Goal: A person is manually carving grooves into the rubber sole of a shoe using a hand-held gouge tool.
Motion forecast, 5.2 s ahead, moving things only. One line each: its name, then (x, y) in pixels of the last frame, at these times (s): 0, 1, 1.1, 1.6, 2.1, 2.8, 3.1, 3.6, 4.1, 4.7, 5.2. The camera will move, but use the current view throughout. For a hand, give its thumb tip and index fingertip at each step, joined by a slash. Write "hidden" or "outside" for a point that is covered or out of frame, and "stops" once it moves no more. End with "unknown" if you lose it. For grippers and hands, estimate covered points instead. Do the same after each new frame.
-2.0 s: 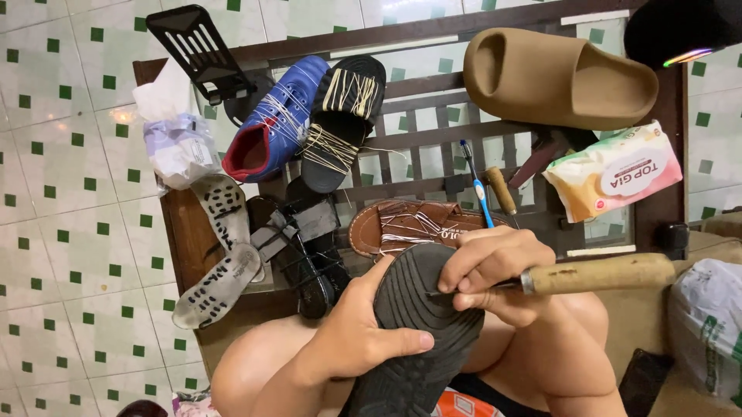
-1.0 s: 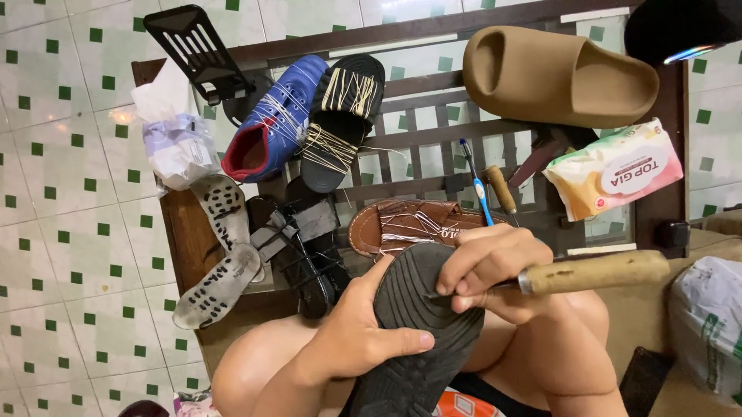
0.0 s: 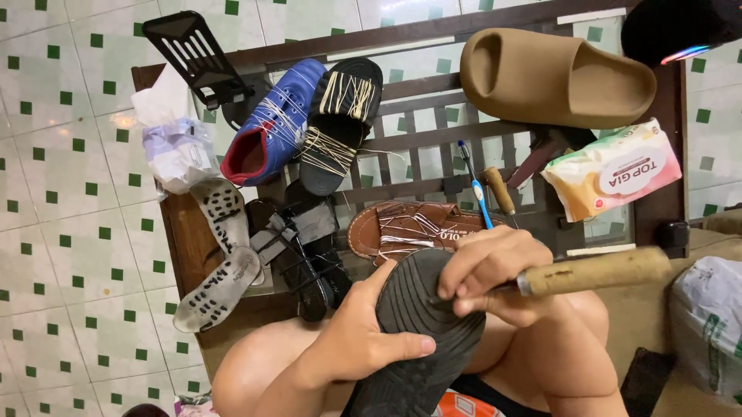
wooden-handled gouge: (552, 278) (551, 274) (543, 269) (551, 260) (554, 263) (547, 265) (547, 268) (547, 262) (565, 284) (542, 295) (543, 291)
right hand: (451, 310)/(476, 303) (451, 291)/(468, 282) (446, 280)/(464, 269) (457, 285)/(470, 276) (459, 300)/(476, 292) (452, 286)/(468, 276) (449, 284)/(468, 274) (451, 288)/(470, 277) (459, 304)/(476, 301) (447, 320)/(464, 318) (446, 317)/(463, 315)

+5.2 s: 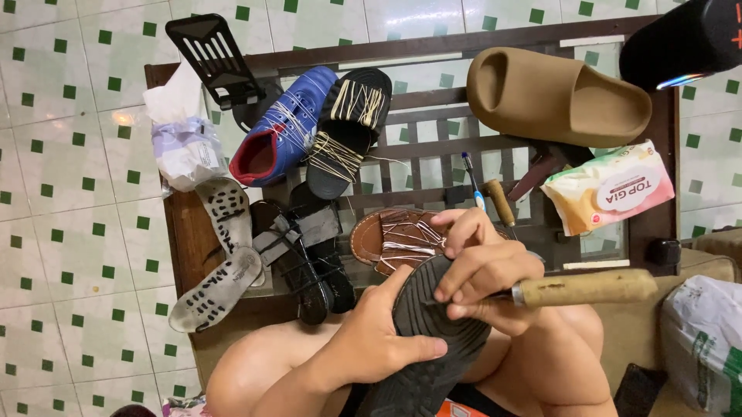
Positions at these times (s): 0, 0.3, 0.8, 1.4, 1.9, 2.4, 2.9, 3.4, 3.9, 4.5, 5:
wooden-handled gouge: (543, 292) (546, 286) (547, 284) (547, 281) (545, 290) (537, 312) (534, 295) (536, 291) (529, 305) stops
right hand: (450, 315)/(466, 314) (459, 314)/(469, 314) (449, 302)/(466, 302) (455, 306)/(468, 304) (448, 312)/(464, 311) (439, 322)/(454, 325) (435, 298)/(448, 297) (438, 311)/(457, 310) (435, 321)/(450, 325) stops

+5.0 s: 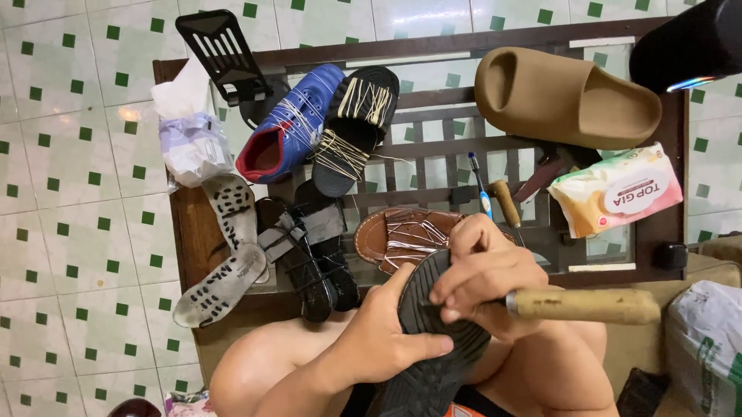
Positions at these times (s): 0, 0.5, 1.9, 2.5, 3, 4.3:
wooden-handled gouge: (540, 303) (543, 284) (550, 290) (552, 288) (553, 291) (554, 282)
left hand: (440, 348)/(443, 291) (436, 342)/(440, 276) (439, 347)/(442, 288) (440, 347)/(443, 290) (441, 349)/(441, 296) (440, 345)/(443, 290)
right hand: (440, 318)/(453, 319) (441, 292)/(456, 289) (450, 303)/(467, 303) (457, 310)/(474, 310) (450, 300)/(467, 300) (456, 283)/(470, 280)

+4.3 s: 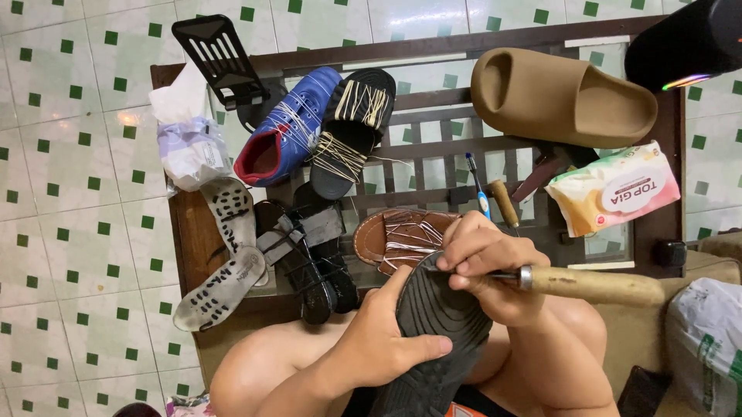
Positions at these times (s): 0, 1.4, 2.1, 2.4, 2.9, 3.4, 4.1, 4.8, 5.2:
sandal with black grooved rubber sole: (431, 360) (432, 362) (432, 363) (433, 365) (434, 365) (421, 344) (421, 256) (413, 250) (409, 251)
wooden-handled gouge: (548, 280) (557, 281) (560, 274) (562, 273) (562, 266) (577, 279) (482, 368) (464, 364) (458, 370)
left hand: (437, 344)/(440, 290) (440, 347)/(444, 288) (440, 348)/(445, 289) (441, 350)/(444, 295) (440, 351)/(445, 299) (428, 326)/(421, 271) (435, 301)/(422, 281) (429, 301)/(416, 281) (422, 298)/(409, 279)
right hand: (452, 282)/(465, 280) (461, 288)/(471, 280) (467, 282)/(477, 276) (467, 283)/(480, 275) (474, 290)/(484, 285) (482, 278)/(498, 275) (399, 321)/(431, 330) (397, 314)/(420, 326) (387, 322)/(412, 332)

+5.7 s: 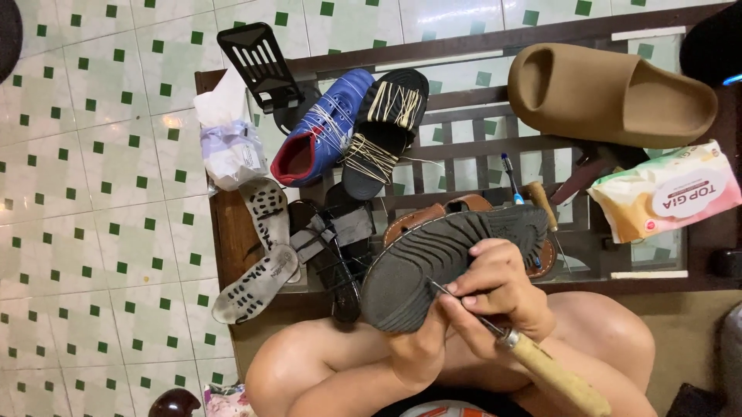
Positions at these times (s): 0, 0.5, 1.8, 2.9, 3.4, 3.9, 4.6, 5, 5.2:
sandal with black grooved rubber sole: (448, 255) (441, 259) (459, 319) (469, 333) (467, 332) (467, 330) stops
wooden-handled gouge: (522, 349) (571, 330) (598, 321) (621, 309) (621, 299) stops
left hand: (454, 299)/(442, 276) (437, 287)/(426, 266) (441, 313)/(426, 266) (448, 325)/(438, 274) (443, 322)/(432, 267) (443, 319)/(431, 264) (436, 317)/(426, 260) stops
right hand: (446, 299)/(470, 313) (480, 289)/(505, 291) (490, 291)/(513, 296) (515, 300)/(534, 296) (523, 282)/(538, 275) (526, 308)/(539, 299) (529, 297)/(545, 285) (530, 306)/(539, 296) (524, 281)/(539, 273)

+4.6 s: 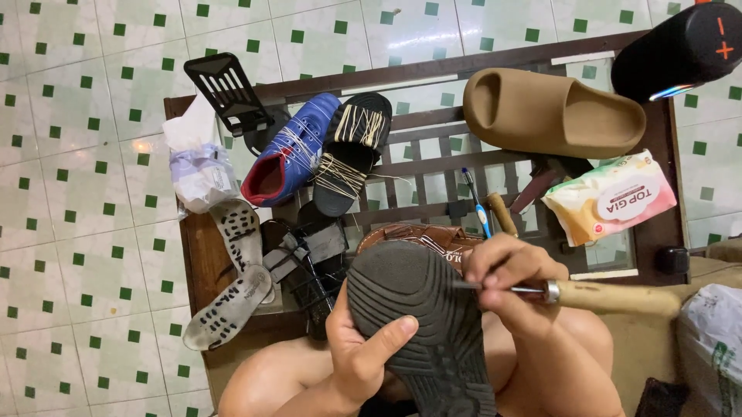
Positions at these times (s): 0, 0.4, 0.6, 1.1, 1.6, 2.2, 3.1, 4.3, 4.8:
right hand: (484, 300)/(497, 289) (485, 308)/(492, 299) (480, 286)/(492, 277) (490, 299)/(497, 291) (482, 300)/(494, 288) (492, 302)/(501, 292) (486, 301)/(498, 293) (488, 302)/(499, 291) (480, 290)/(494, 279)

